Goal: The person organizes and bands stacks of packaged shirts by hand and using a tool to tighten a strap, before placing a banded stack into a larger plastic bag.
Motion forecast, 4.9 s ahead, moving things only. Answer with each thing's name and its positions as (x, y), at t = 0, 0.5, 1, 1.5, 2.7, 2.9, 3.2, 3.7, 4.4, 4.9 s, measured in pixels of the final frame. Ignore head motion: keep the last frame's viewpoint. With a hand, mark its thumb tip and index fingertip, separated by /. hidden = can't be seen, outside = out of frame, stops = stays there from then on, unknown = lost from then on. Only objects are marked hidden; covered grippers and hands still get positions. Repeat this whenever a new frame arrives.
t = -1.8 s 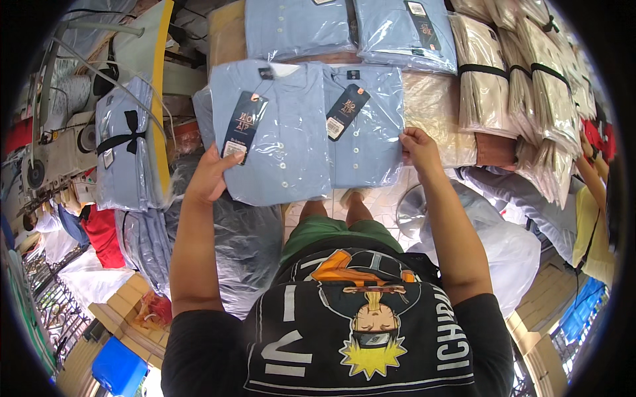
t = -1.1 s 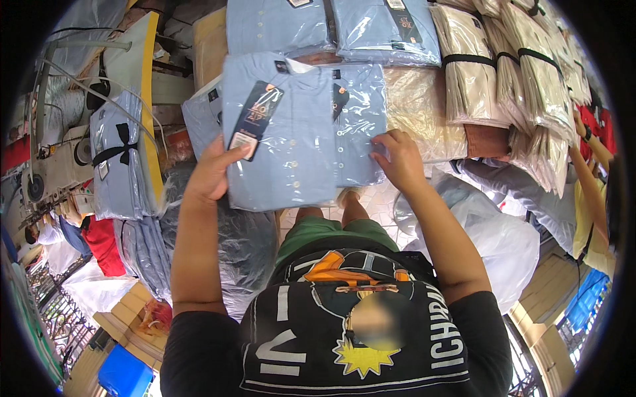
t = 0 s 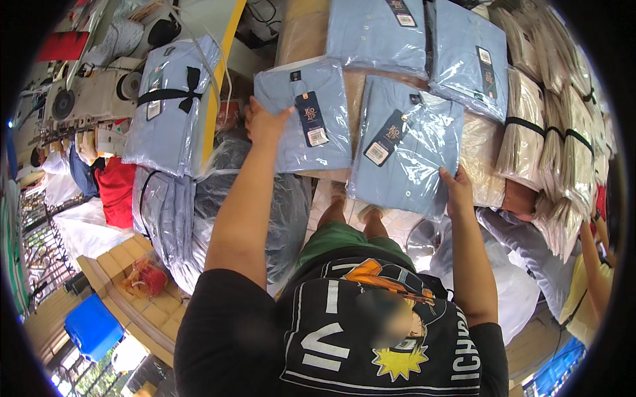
light blue shirt in clear plastic: (407, 147) (414, 135) stops
light blue shirt in clear plastic: hidden (469, 313) (469, 313) (471, 323) (505, 378) (513, 378) (516, 373) (522, 346) (542, 271) (550, 245)
left hand: (291, 111)/(258, 96) (300, 96)/(279, 74) (488, 260)/(503, 259) (493, 328)/(503, 311) (511, 358)/(521, 350) (521, 345)/(532, 335) (523, 336)/(535, 328) (521, 312)/(527, 303) (510, 226)/(509, 225) (510, 191)/(510, 183)
right hand: (442, 170)/(442, 160) (468, 197)/(477, 189) (467, 310)/(470, 307) (478, 316)/(477, 321) (511, 373)/(516, 357) (502, 375)/(513, 350) (504, 363)/(513, 349) (513, 346)/(519, 333) (534, 282)/(539, 265) (537, 254)/(539, 238)

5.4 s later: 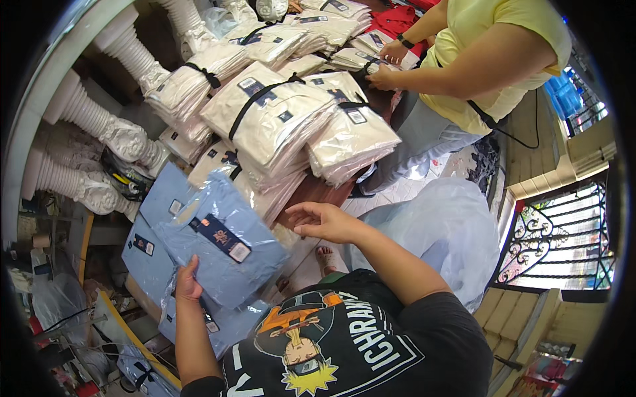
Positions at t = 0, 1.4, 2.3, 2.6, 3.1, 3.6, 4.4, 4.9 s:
light blue shirt in clear plastic: (221, 241) (275, 190) (365, 131) stops
black fabric strap: (351, 104) (351, 104) (351, 104) (353, 108) (361, 108) stops
left hand: (197, 257)/(200, 248) (207, 224)/(195, 210) (218, 199)/(215, 186) (316, 104)/(320, 91) (349, 106)/(352, 101) (357, 107)/(354, 104) stops
right hand: (298, 231)/(289, 213) (354, 170)/(349, 169) (386, 125)/(387, 120) (371, 117)/(374, 111) (370, 115)/(370, 111) (371, 111)/(370, 111) (370, 114)/(371, 113) (366, 113)/(366, 110)

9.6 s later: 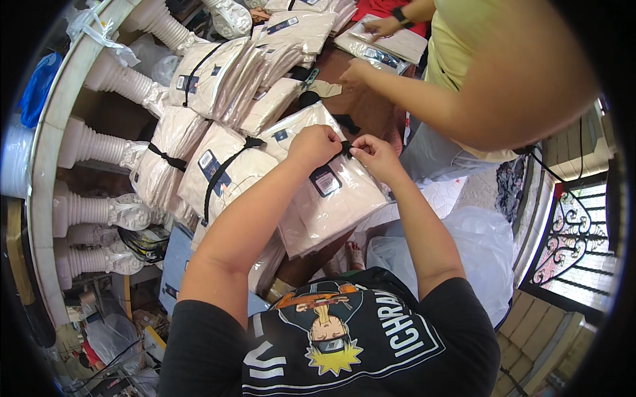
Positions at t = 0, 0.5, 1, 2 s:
right hand: (352, 151)/(354, 148) (355, 150)/(358, 149) (358, 137)/(356, 135) (363, 127)/(360, 127)

